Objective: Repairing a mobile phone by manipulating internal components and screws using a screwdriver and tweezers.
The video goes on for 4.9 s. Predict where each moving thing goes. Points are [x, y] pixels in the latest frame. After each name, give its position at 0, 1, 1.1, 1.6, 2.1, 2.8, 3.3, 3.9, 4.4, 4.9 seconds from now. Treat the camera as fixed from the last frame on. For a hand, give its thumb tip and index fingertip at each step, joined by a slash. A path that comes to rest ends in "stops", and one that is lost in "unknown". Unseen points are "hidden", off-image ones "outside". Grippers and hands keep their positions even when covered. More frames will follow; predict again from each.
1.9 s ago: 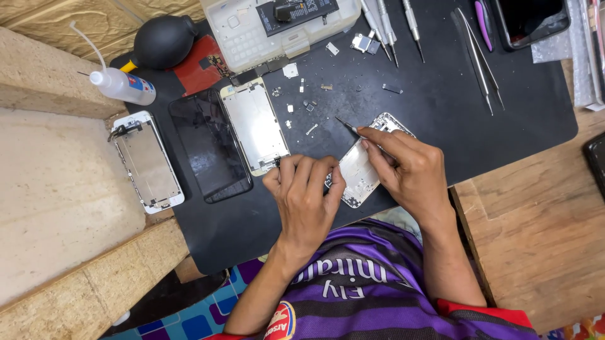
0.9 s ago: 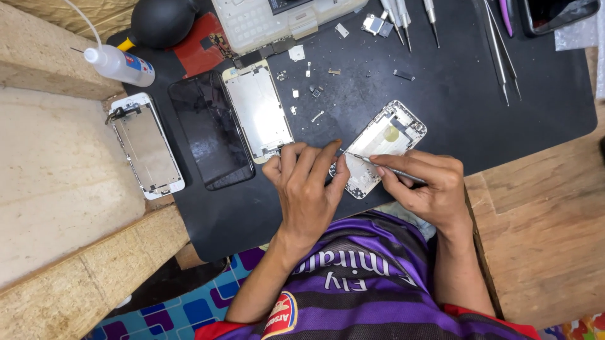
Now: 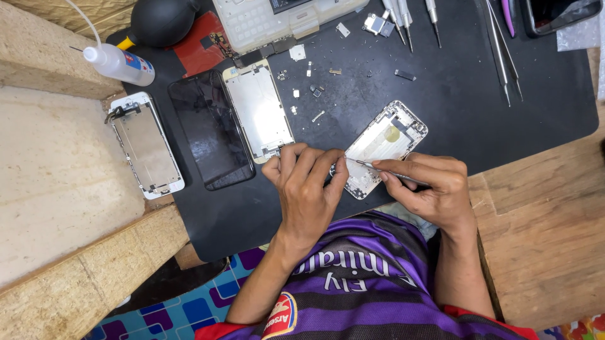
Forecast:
silver precision screwdriver with red cap: [386, 171] [395, 172] [401, 174] [387, 180] [387, 179] [386, 178] [384, 178] [385, 177] [383, 177] [383, 143]
right hand: [381, 170]/[375, 166] [385, 172]/[384, 163] [397, 173]/[399, 166] [387, 177]/[389, 175] [388, 177]/[389, 174] [386, 175]/[387, 173] [381, 175]/[386, 171] [373, 172]/[389, 169] [374, 171]/[385, 175] [371, 137]/[374, 136]

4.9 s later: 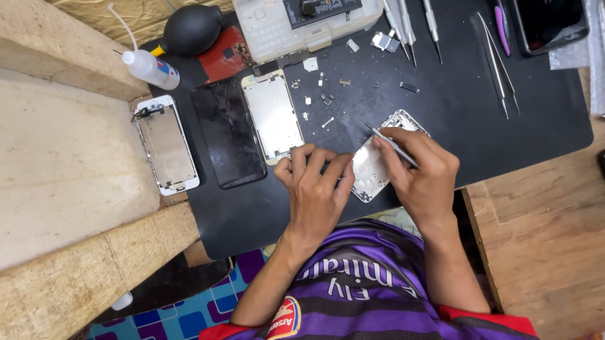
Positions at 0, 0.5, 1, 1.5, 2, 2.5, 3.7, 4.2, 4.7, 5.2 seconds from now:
silver precision screwdriver with red cap: [389, 144] [375, 135] [387, 173] [387, 176] [388, 175] [388, 177] [388, 178] [388, 178] [397, 195] [397, 194]
silver phone back housing: [383, 157] [381, 157] [384, 156] [385, 156] [384, 156] [385, 155] [384, 156] [384, 157] [391, 155] [397, 154]
left hand: [347, 159]/[353, 156] [346, 160]/[352, 157] [348, 159]/[351, 149] [350, 159]/[353, 149] [350, 159]/[353, 149] [350, 160]/[351, 153] [350, 160]/[352, 156] [350, 161]/[352, 156] [348, 169]/[347, 157] [351, 171]/[355, 169]
right hand: [378, 138]/[381, 137] [366, 133]/[366, 131] [381, 167]/[379, 165] [379, 169]/[380, 168] [379, 171]/[380, 169] [381, 172]/[383, 171] [381, 174]/[381, 171] [381, 173]/[382, 171] [390, 189]/[393, 187] [387, 185]/[389, 183]

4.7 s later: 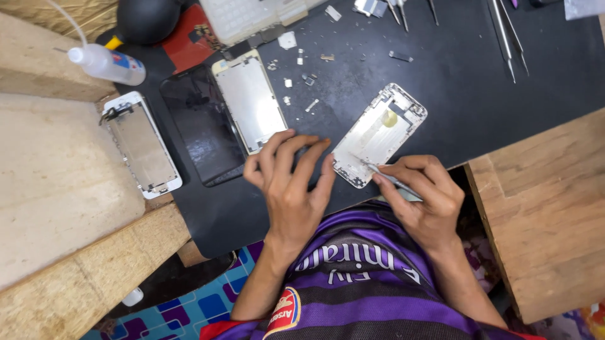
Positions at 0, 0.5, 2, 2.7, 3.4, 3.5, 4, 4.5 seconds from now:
silver precision screwdriver with red cap: [388, 178] [387, 178] [381, 173] [379, 173] [380, 171] [381, 171] [382, 169] [379, 166]
left hand: [332, 155]/[330, 142] [336, 156]/[339, 154] [338, 159]/[340, 155] [338, 160]/[339, 156] stops
right hand: [380, 172]/[383, 170] [376, 168]/[378, 166] [374, 167]/[376, 165] [369, 167]/[375, 163] [372, 161]/[376, 162] [368, 166]/[379, 159] [366, 164]/[379, 155] [363, 163]/[379, 159]

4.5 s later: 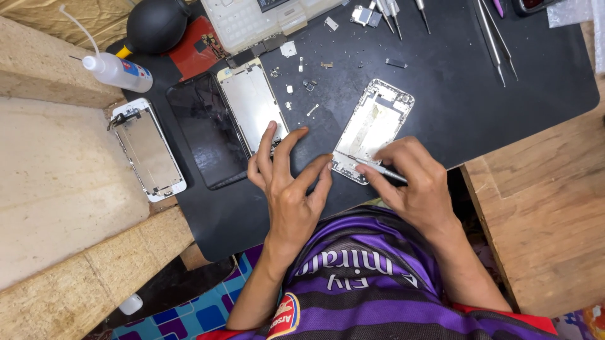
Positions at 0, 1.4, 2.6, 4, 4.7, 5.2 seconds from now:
silver precision screwdriver with red cap: [375, 167] [500, 161] [397, 137] [402, 121] [423, 68] [387, 102]
silver phone back housing: [372, 131] [370, 145] [365, 158] [356, 148] [345, 148] [346, 147]
left hand: [332, 163]/[334, 159] [368, 186]/[342, 149] [381, 226]/[361, 192] [344, 191]/[316, 156] [321, 173]/[301, 148] [331, 172]/[308, 148]
right hand: [361, 165]/[376, 161] [501, 162]/[503, 146] [388, 142]/[385, 128] [402, 158]/[381, 110] [404, 88]/[391, 68] [375, 103]/[361, 97]

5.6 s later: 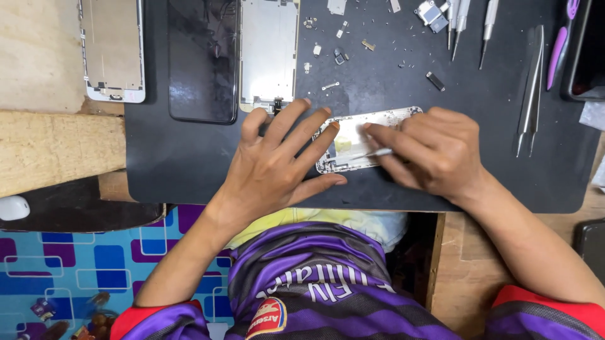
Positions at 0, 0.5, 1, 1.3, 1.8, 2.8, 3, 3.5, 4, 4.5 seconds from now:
silver precision screwdriver with red cap: [386, 152] [374, 153] [368, 152] [368, 153] [379, 145] [432, 100] [429, 99] [438, 52] [381, 49] [371, 54]
left hand: [347, 175]/[334, 124] [348, 173]/[334, 119] [351, 174]/[331, 119] [352, 177]/[334, 122] [352, 177]/[335, 115] [351, 171]/[329, 113] [351, 170]/[330, 112] [352, 168]/[330, 114] [351, 172]/[329, 112] [350, 167]/[329, 108]
right hand: [377, 142]/[371, 130] [373, 144]/[358, 125] [368, 143]/[350, 123] [368, 145]/[351, 123] [367, 143]/[366, 113] [427, 117]/[423, 93] [425, 102]/[430, 88] [430, 46]/[417, 53] [356, 65]/outside [349, 69]/[401, 0]

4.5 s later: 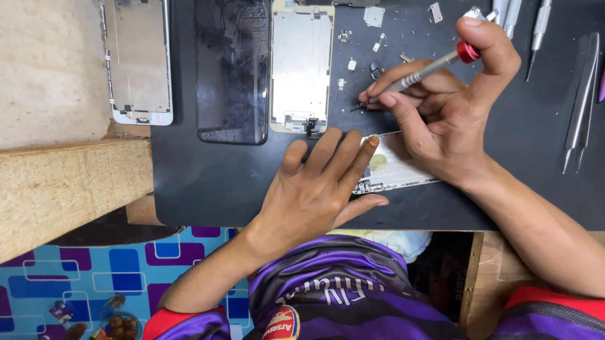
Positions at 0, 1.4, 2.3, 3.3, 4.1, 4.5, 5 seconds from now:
silver precision screwdriver with red cap: [416, 76] [492, 79] [560, 151] [420, 204] [413, 204] [413, 205] [415, 212]
silver phone back housing: [402, 161] [415, 174] [416, 172] [442, 173] [439, 177] stops
left hand: [386, 193]/[364, 131] [385, 203]/[376, 151] [386, 201]/[377, 152] [404, 217]/[405, 165] [401, 221]/[400, 168] stops
right hand: [388, 88]/[461, 23] [466, 80]/[583, 20] [533, 142]/outside [416, 214]/[430, 214] [409, 211]/[421, 214] [409, 211]/[421, 214] [411, 218]/[425, 220]

